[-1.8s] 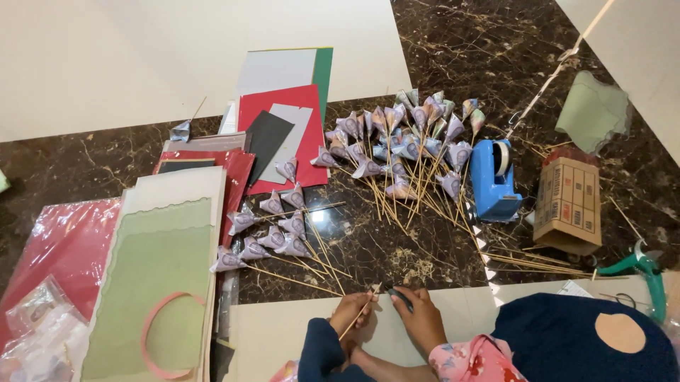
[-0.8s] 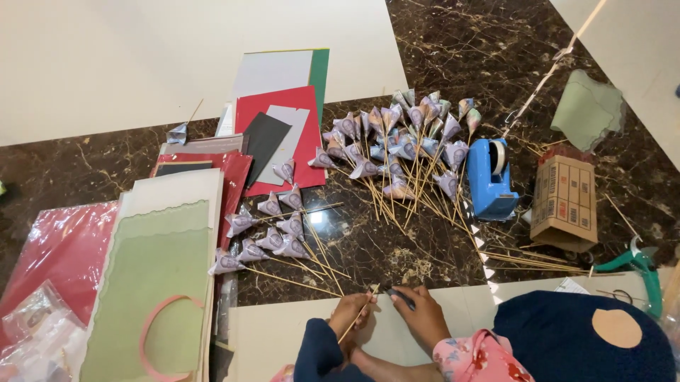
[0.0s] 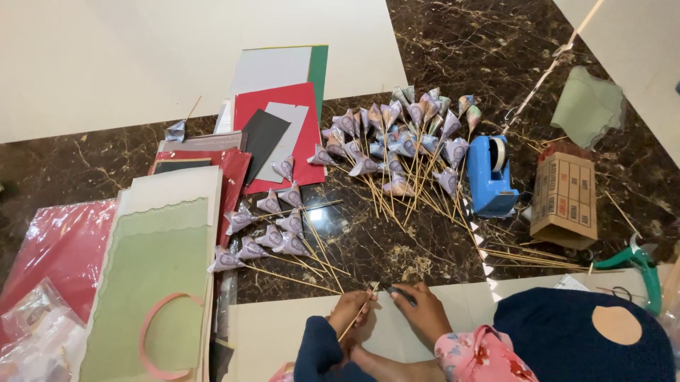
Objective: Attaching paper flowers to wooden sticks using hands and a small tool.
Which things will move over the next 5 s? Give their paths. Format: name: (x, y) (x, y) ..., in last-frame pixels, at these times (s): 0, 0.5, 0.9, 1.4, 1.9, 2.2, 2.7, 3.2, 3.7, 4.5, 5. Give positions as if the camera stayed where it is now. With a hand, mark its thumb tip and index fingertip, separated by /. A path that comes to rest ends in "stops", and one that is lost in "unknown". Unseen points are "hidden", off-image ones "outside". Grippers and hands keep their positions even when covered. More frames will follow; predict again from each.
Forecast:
purple paper flower on a wooden stick: hidden hidden (320, 319) (307, 314) (274, 286) (282, 237) (259, 232) stops
purple paper flower on a wooden stick: hidden hidden hidden hidden hidden hidden hidden (385, 163) (385, 165) (323, 188) (301, 331)
left hand: (366, 292)/(374, 299) (366, 293)/(373, 302) (352, 281)/(356, 294) (338, 282)/(341, 298) (328, 256)/(340, 256) (295, 255)/(303, 257) (311, 232)/(292, 226) (390, 214)/(389, 206) (396, 216)/(394, 214) (376, 225)/(374, 224) (364, 291)/(363, 288)
right hand: (393, 298)/(394, 290) (394, 299)/(394, 290) (412, 285)/(405, 281) (411, 285)/(405, 282) (408, 283)/(405, 281) (409, 283)/(405, 283) (409, 285)/(405, 284) (407, 294)/(406, 295) (404, 297)/(401, 297) (406, 288)/(403, 288) (409, 286)/(406, 284)

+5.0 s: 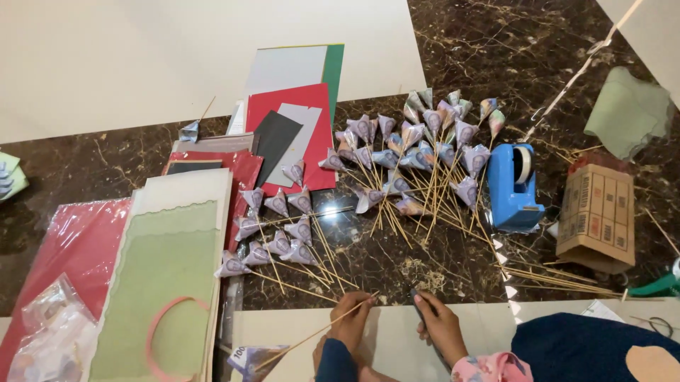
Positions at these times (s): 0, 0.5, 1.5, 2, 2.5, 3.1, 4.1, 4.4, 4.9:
small black-handled knife: (420, 308) (417, 307) (414, 304) (410, 295) (404, 298) (411, 294) stops
purple paper flower on a wooden stick: (303, 342) (335, 322) (322, 295) (333, 326) (335, 333) (338, 334) stops
left hand: (371, 302)/(370, 298) (381, 305)/(366, 280) (345, 289)/(352, 281) (369, 295)/(369, 284) (375, 300)/(376, 291) stops
right hand: (418, 301)/(415, 297) (409, 310)/(409, 296) (408, 309)/(407, 298) (410, 304)/(411, 289) (403, 305)/(403, 293) stops

